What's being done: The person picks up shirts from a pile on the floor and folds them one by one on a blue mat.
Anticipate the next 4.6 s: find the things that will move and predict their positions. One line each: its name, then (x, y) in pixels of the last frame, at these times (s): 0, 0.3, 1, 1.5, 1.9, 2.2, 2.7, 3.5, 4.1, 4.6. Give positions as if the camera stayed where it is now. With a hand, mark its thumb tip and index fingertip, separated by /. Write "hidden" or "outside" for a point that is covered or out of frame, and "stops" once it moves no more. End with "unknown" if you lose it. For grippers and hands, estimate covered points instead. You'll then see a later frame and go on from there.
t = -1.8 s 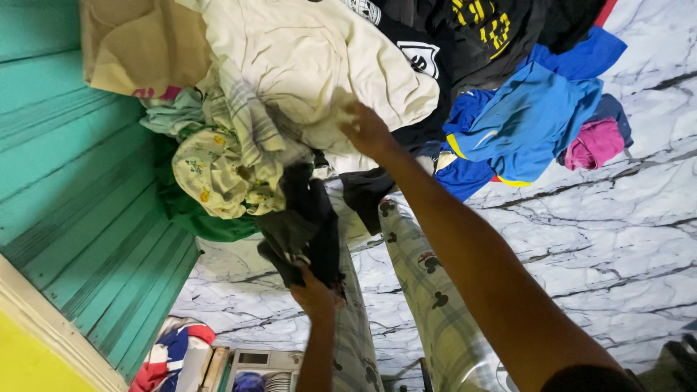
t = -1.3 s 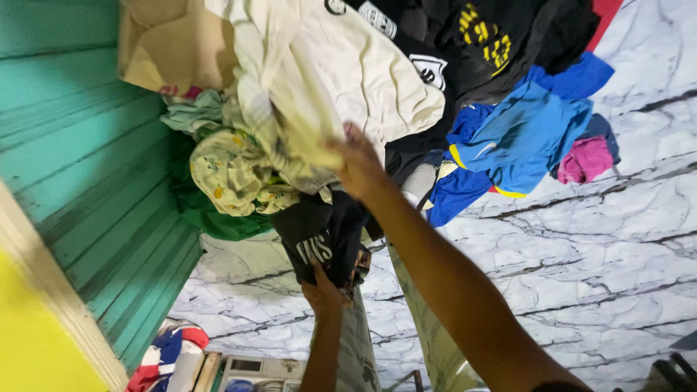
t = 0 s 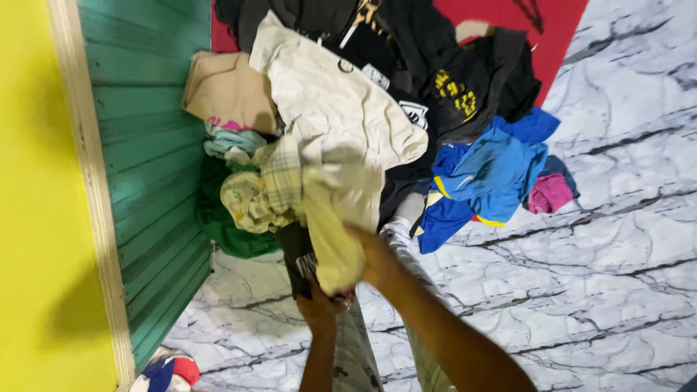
cream Adidas T-shirt: (335, 223) (345, 300) outside outside outside outside outside outside outside outside
black T-shirt with white GUNS lettering: (298, 257) (290, 266) (312, 189) (312, 189) (312, 189) hidden hidden hidden hidden hidden
left hand: (310, 274)/(319, 281) (298, 285)/(304, 286) (331, 375)/(330, 338) outside outside outside outside outside outside outside
right hand: (351, 235)/(345, 227) (369, 372)/(348, 351) outside outside outside outside outside outside outside outside

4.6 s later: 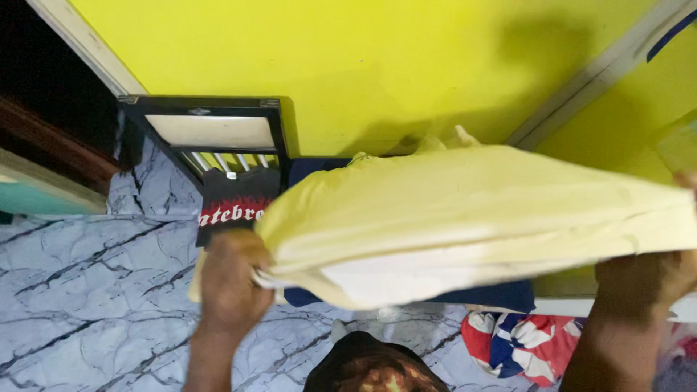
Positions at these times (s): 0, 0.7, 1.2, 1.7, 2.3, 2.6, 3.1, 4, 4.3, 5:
cream Adidas T-shirt: (446, 223) (381, 245) (382, 231) (385, 238) (408, 210) (432, 172) (494, 156) (398, 217) (430, 175) (410, 211)
left hand: (274, 257)/(264, 261) (312, 320)/(305, 316) (305, 300)/(297, 309) (309, 313)/(297, 312) (291, 240)/(287, 232) (297, 156)/(292, 150) (320, 143)/(321, 133) (300, 270)/(300, 262) (301, 174)/(305, 165) (260, 142)/(261, 138)
right hand: (637, 215)/(626, 198) (470, 333)/(478, 337) (487, 285)/(484, 281) (487, 281)/(499, 293) (534, 224)/(531, 205) (574, 147)/(569, 137) (671, 144)/(658, 144) (516, 249)/(515, 235) (602, 194)/(594, 184) (634, 259)/(610, 260)

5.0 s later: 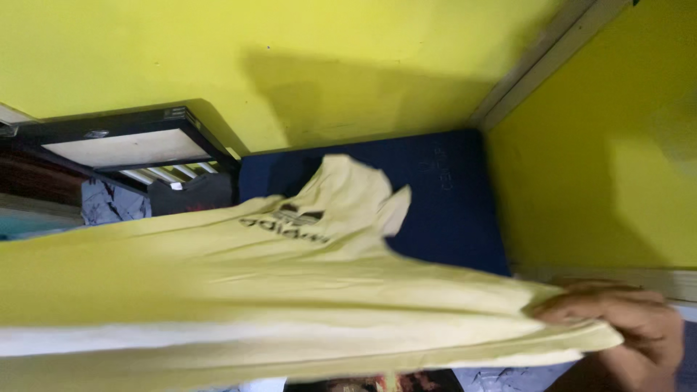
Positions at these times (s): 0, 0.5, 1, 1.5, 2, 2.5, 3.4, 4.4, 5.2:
cream Adidas T-shirt: (300, 278) (284, 201) (353, 226) (348, 230) (349, 232) (349, 233) (347, 233) (330, 187) (360, 207)
left hand: (112, 199)/(115, 193) (294, 14)/outside (413, 217)/(419, 190) (244, 320)/(237, 338) (241, 315)/(262, 314) (239, 310)/(239, 311) (235, 314)/(245, 328) (172, 161)/(178, 158) (231, 293)/(236, 289)
right hand: (590, 318)/(562, 316) (434, 304)/(417, 316) (468, 293)/(454, 291) (455, 271)/(455, 281) (477, 265)/(468, 262) (478, 276)/(468, 281) (461, 282)/(459, 282) (494, 138)/(489, 136) (482, 242)/(484, 245)

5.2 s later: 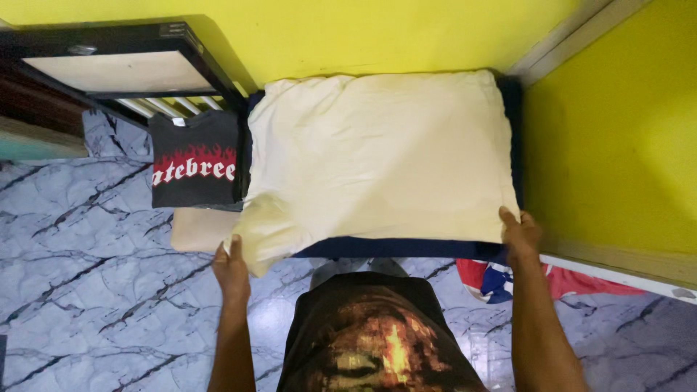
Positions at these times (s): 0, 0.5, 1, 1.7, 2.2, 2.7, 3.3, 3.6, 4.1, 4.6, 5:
cream Adidas T-shirt: (376, 161) (376, 178) (377, 164) (378, 148) (379, 147) (381, 147) (383, 147) (380, 146) (379, 145) (380, 149) (382, 153)
left hand: (235, 239)/(240, 235) (271, 288)/(278, 296) (243, 237)/(246, 230) (266, 215)/(251, 212) (257, 210)/(253, 208) (260, 213)/(253, 212) (259, 210)/(252, 209) (257, 205)/(253, 205) (254, 212)/(253, 216) (253, 213)/(253, 217) (250, 220)/(248, 223)
right hand: (503, 210)/(503, 213) (499, 233)/(509, 244) (520, 215)/(508, 213) (491, 191)/(510, 187) (499, 184)/(508, 182) (494, 183)/(512, 164) (497, 141)/(497, 143) (485, 166)/(492, 160) (482, 170)/(493, 165) (497, 184)/(495, 189) (503, 195)/(502, 202)

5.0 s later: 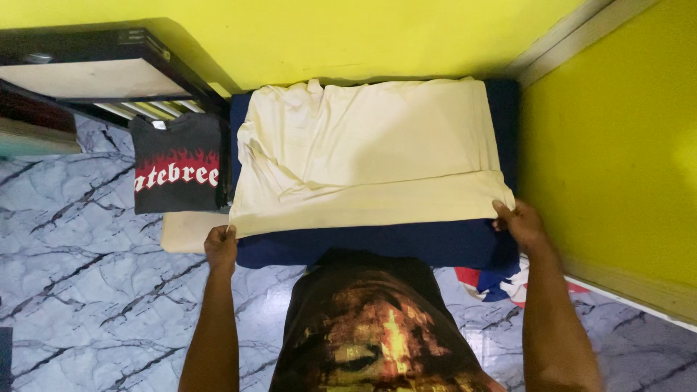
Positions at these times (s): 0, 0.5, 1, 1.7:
cream Adidas T-shirt: (368, 158) (372, 174) (372, 172) (370, 168)
left hand: (233, 227)/(232, 230) (242, 248)/(233, 245) (280, 208)/(288, 194) (248, 225)/(226, 221)
right hand: (495, 204)/(494, 209) (491, 232)/(509, 230) (477, 211)/(476, 197) (477, 214)/(505, 202)

